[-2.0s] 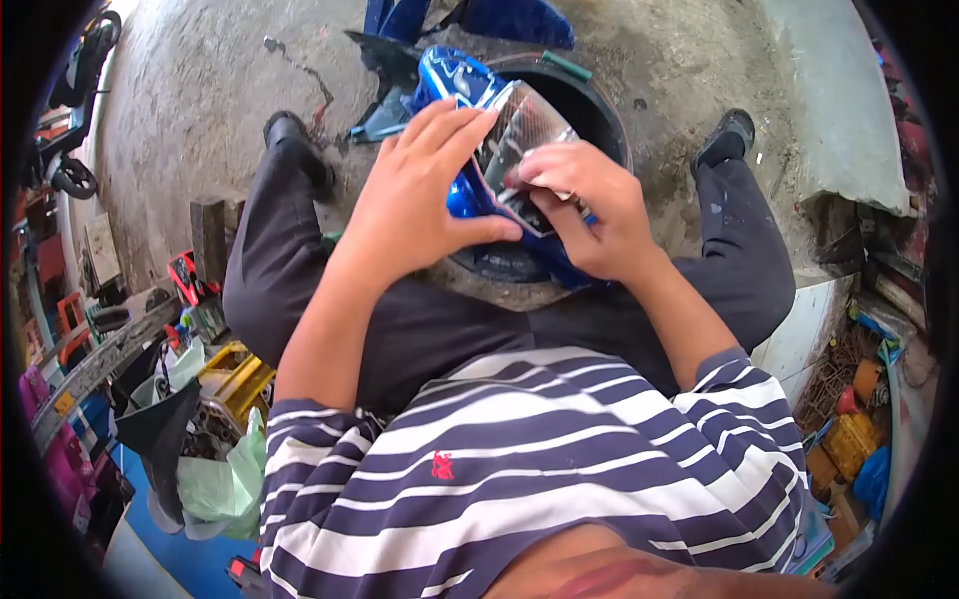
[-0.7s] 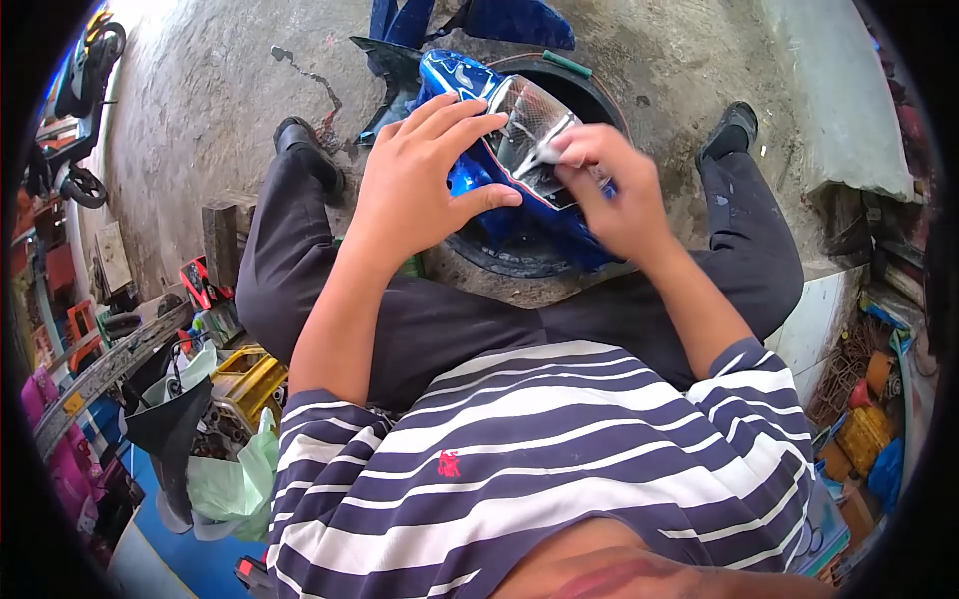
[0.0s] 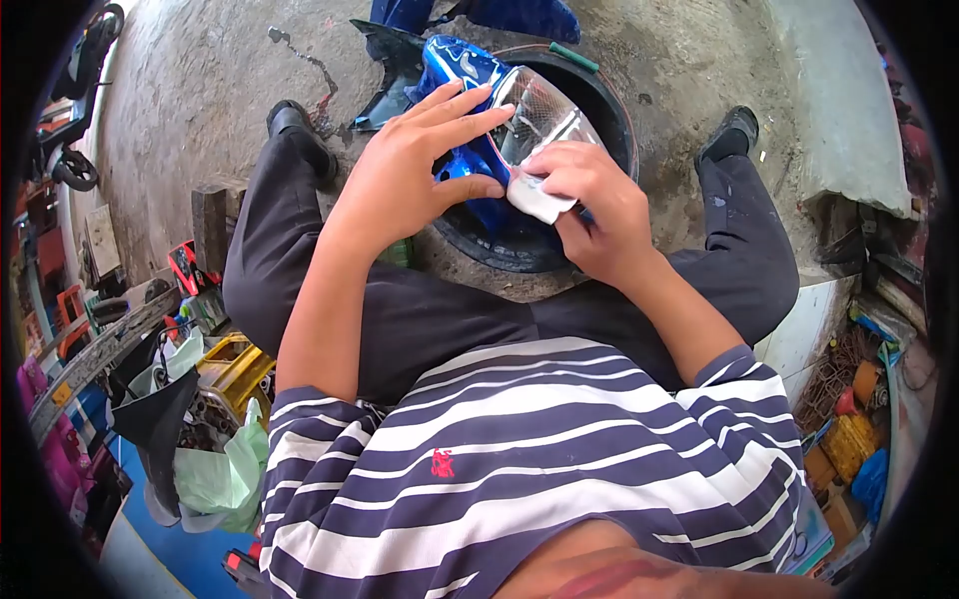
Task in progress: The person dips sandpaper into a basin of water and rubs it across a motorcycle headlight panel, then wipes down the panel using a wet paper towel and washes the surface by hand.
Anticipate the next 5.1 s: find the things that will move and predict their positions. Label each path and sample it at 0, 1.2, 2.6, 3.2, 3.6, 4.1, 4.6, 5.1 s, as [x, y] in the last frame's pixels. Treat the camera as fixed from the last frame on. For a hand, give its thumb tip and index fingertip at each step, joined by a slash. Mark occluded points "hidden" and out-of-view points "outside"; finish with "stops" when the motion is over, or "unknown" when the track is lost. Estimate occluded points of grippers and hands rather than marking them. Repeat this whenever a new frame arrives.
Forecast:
red sandpaper with white backing: [539, 196] [521, 195] [539, 191] [545, 171] [516, 191] [576, 137] [550, 183] [540, 178]
right hand: [545, 189]/[544, 182] [544, 194]/[541, 181] [567, 183]/[549, 168] [563, 169]/[553, 154] [538, 185]/[529, 178] [570, 155]/[569, 133] [550, 179]/[539, 158] [551, 181]/[537, 162]

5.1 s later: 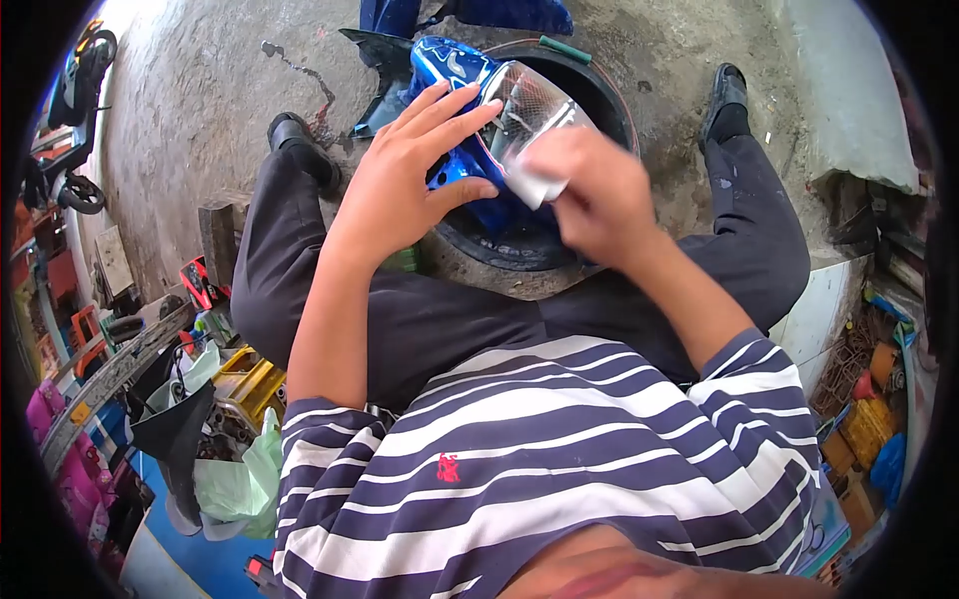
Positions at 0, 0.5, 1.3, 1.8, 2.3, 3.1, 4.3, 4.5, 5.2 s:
red sandpaper with white backing: [532, 178] [564, 147] [517, 207] [559, 146] [510, 228] [531, 188] [526, 205] [556, 179] [506, 239]
right hand: [544, 180]/[526, 162] [577, 150]/[549, 126] [532, 193]/[517, 177] [567, 147]/[554, 128] [535, 205]/[509, 196] [557, 184]/[537, 162] [547, 191]/[531, 167] [563, 171]/[547, 147] [534, 214]/[504, 202]

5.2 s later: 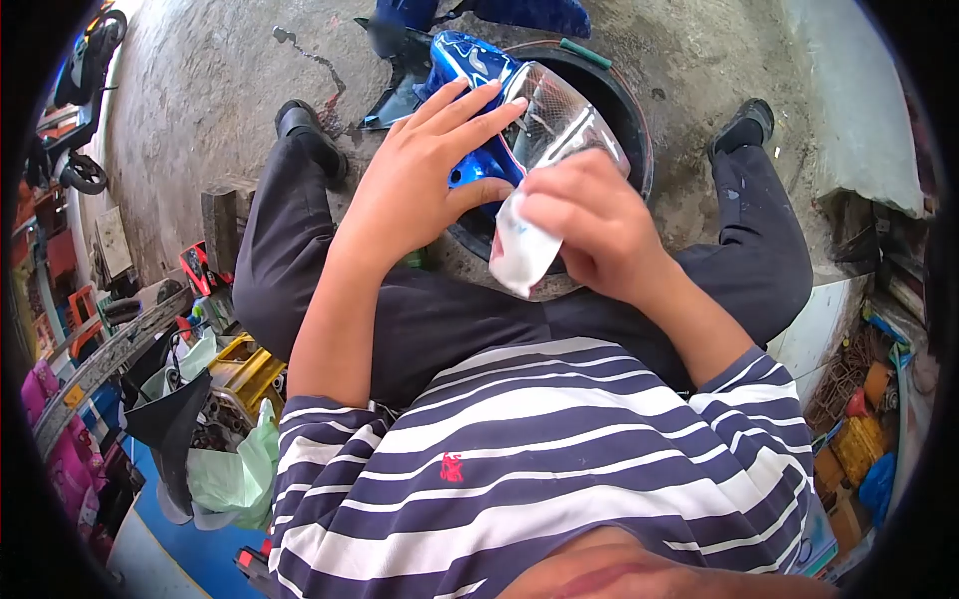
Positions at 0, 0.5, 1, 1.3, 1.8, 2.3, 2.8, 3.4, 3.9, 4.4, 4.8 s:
red sandpaper with white backing: [523, 244] [570, 180] [586, 181] [564, 189] [577, 179] [578, 207] [540, 226] [557, 216] [584, 166] [594, 149] [573, 164]
left hand: [494, 190]/[518, 102] [494, 188]/[517, 100] [493, 188]/[518, 102] [495, 189]/[518, 101] [492, 189]/[524, 105] [513, 183]/[516, 101] [502, 187]/[511, 107] unknown
right hand: [552, 220]/[525, 207] [576, 184]/[558, 151] [587, 176]/[573, 148] [588, 180]/[570, 153] [587, 173]/[567, 148] [589, 181]/[565, 160] [566, 204]/[536, 184] [561, 199]/[529, 175] [569, 159]/[570, 130] [585, 152]/[577, 108] [575, 164]/[557, 130]

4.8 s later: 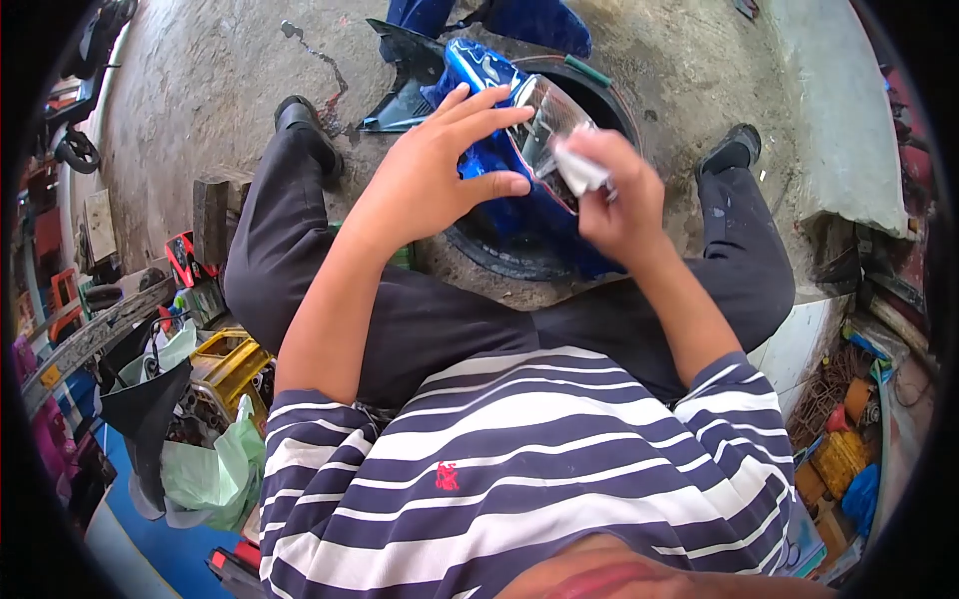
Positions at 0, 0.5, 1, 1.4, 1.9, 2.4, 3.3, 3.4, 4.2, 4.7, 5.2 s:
blue motorcycle headlight panel: [541, 148] [549, 151] [548, 152] [546, 153] [548, 156] [544, 149] [544, 147] [544, 146] [546, 146] [547, 145] [560, 146]
red sandpaper with white backing: [578, 168] [612, 225] [596, 139] [598, 165] [602, 162] [596, 213] [570, 215] [559, 229] [571, 220] [567, 237] [614, 160]
left hand: [512, 186]/[525, 111] [515, 183]/[528, 107] [518, 188]/[527, 109] [515, 186]/[528, 109] [519, 184]/[528, 108] [518, 189]/[525, 109] [517, 188]/[529, 110] [517, 187]/[528, 109] [513, 185]/[529, 109] [516, 185]/[529, 106] [528, 215]/[528, 105]
right hand: [578, 169]/[568, 133] [572, 203]/[578, 178] [587, 150]/[588, 128] [579, 156]/[576, 143] [592, 155]/[570, 134] [562, 187]/[560, 171] [564, 206]/[557, 174] [556, 215]/[548, 182] [563, 206]/[554, 178] [563, 211]/[540, 190] [607, 157]/[594, 133]

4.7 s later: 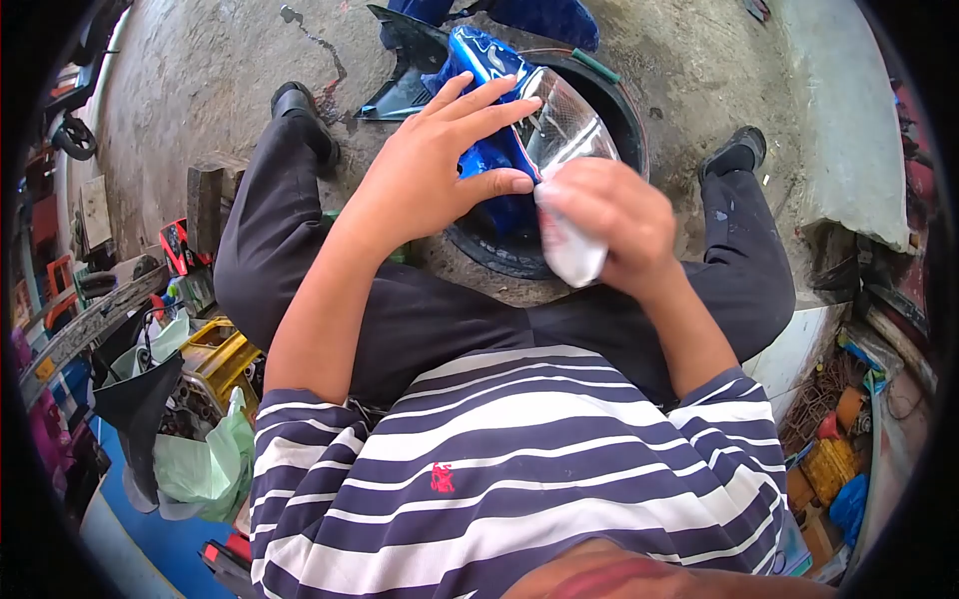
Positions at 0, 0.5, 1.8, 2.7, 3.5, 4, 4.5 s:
blue motorcycle headlight panel: [551, 144] [565, 145] [554, 160] [541, 159] [512, 173] [529, 168] [546, 167]
red sandpaper with white backing: [569, 243] [621, 161] [602, 176] [583, 156] [537, 183] [588, 158] [617, 125]
left hand: [518, 184]/[534, 102] [528, 216]/[533, 101] [545, 227]/[561, 105] [503, 233]/[515, 75] [471, 224]/[489, 91] [472, 222]/[498, 90] [474, 229]/[491, 77]
right hand: [566, 215]/[543, 193] [613, 157]/[601, 132] [592, 169]/[587, 155] [587, 159]/[580, 141] [541, 183]/[528, 161] [577, 174]/[574, 153] [601, 137]/[600, 128]

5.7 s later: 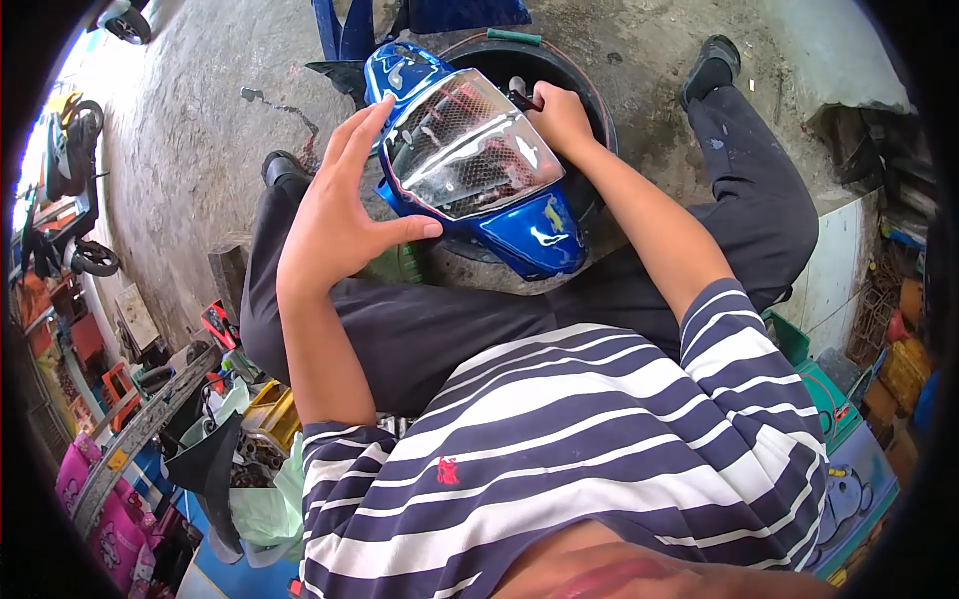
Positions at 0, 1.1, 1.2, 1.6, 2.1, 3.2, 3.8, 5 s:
red sandpaper with white backing: [521, 99] [601, 67] [601, 67] [600, 71] [604, 73] [589, 82] [587, 94] [591, 100]
right hand: [531, 114]/[536, 105] [601, 74]/[600, 53] [602, 72]/[602, 53] [598, 76]/[602, 58] [600, 78]/[604, 64] [589, 71]/[573, 61] [588, 72]/[565, 55] [521, 108]/[509, 116]

